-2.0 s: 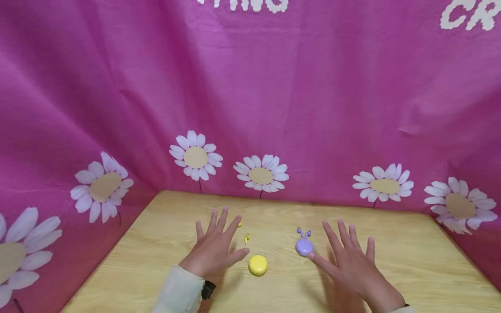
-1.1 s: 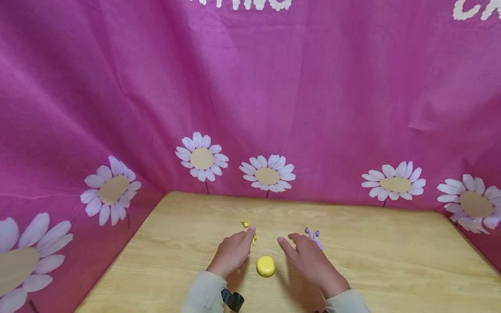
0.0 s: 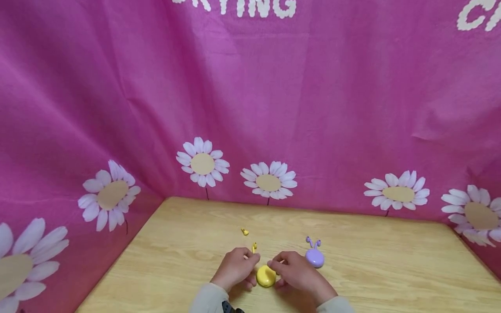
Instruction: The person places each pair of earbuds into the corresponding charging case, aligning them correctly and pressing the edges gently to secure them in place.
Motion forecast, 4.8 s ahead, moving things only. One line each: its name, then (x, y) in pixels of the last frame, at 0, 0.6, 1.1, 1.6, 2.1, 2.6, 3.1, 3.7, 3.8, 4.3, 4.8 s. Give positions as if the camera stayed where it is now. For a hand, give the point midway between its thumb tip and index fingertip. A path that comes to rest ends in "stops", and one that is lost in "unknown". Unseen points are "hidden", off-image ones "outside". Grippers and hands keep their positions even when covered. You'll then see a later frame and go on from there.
yellow charging case: (266, 276) (267, 275) (267, 272) (267, 268) (266, 268) (266, 268) (265, 269) (267, 266) (267, 264) (267, 263) (264, 262)

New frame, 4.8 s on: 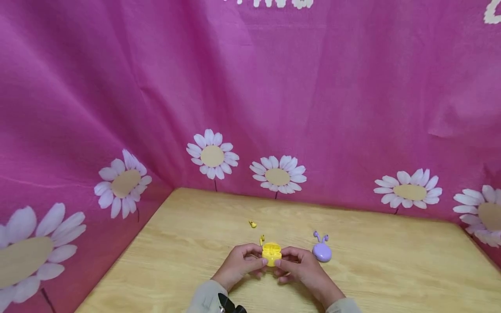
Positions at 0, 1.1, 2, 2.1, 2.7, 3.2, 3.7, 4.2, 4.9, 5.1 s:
yellow charging case: (272, 255) (254, 244) (252, 242) (252, 241) (253, 242) stops
yellow earbud: (262, 239) hidden hidden hidden (268, 235) (269, 232) (264, 235) (260, 238) stops
left hand: (269, 252) (252, 241) (251, 238) (251, 237) (252, 240) stops
right hand: (276, 255) (266, 233) (263, 236) (264, 235) (271, 232) (272, 227) (267, 230) (261, 234) stops

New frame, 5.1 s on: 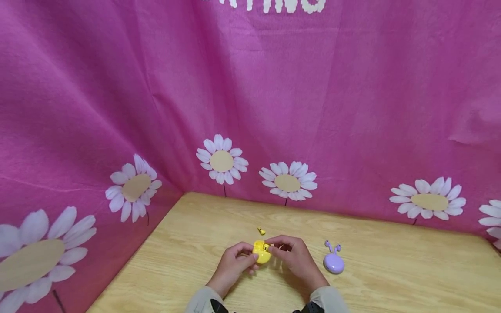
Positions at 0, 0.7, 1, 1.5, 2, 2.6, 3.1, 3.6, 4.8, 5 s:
yellow charging case: (261, 253) (262, 252) (261, 252) (262, 251) (259, 249) (254, 243) (256, 242) (256, 243) (287, 253) (286, 254)
yellow earbud: (266, 247) (265, 247) (265, 246) (266, 245) (263, 243) (258, 238) (260, 238) (260, 239) hidden hidden
yellow earbud: (261, 231) (261, 231) (261, 231) (261, 231) (261, 231) (261, 231) hidden hidden (298, 244) (295, 247)
left hand: (261, 248) (261, 248) (261, 249) (261, 247) (258, 244) (254, 239) (255, 239) (256, 239) (284, 250) (285, 251)
right hand: (270, 241) (270, 241) (272, 239) (277, 237) (276, 237) (266, 229) (266, 231) (269, 234) (298, 241) (296, 244)

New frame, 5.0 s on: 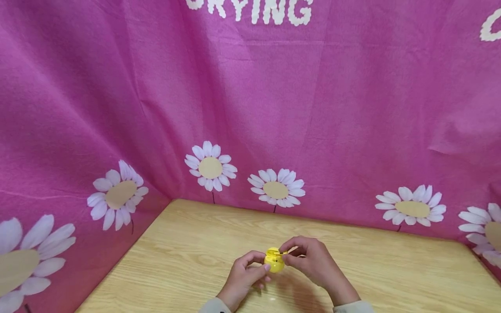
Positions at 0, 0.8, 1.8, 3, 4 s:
yellow earbud: (282, 254) (276, 260) (272, 262) (263, 252) (262, 255)
left hand: (273, 258) (274, 261) (274, 260) (264, 250) (262, 257)
right hand: (283, 251) (280, 257) (277, 257) (278, 252) (274, 258)

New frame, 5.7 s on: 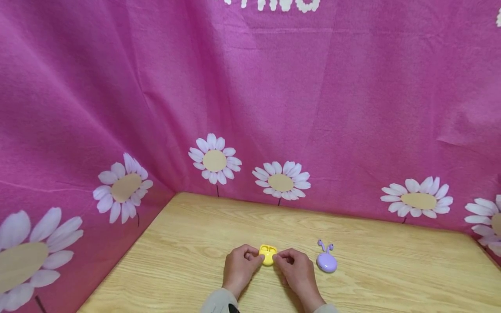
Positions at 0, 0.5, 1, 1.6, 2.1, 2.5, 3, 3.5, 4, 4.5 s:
left hand: (264, 251) (264, 251) (264, 251) (263, 250) (262, 249) (260, 247) (273, 247) (311, 249) (320, 245) (322, 246)
right hand: (277, 252) (277, 252) (276, 253) (276, 253) (276, 252) (277, 252) (281, 250) (316, 245) (341, 252) (340, 257)

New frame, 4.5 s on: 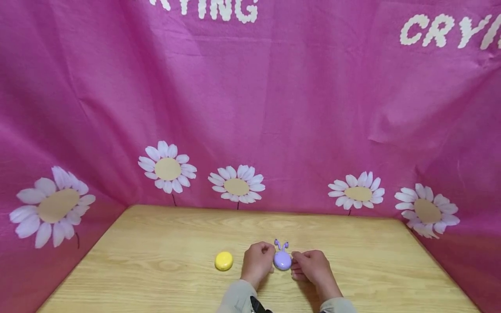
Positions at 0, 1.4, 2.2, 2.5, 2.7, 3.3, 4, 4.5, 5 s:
left hand: (277, 244) (277, 248) (275, 254) (276, 256) stops
right hand: (294, 253) (289, 249) (283, 248) stops

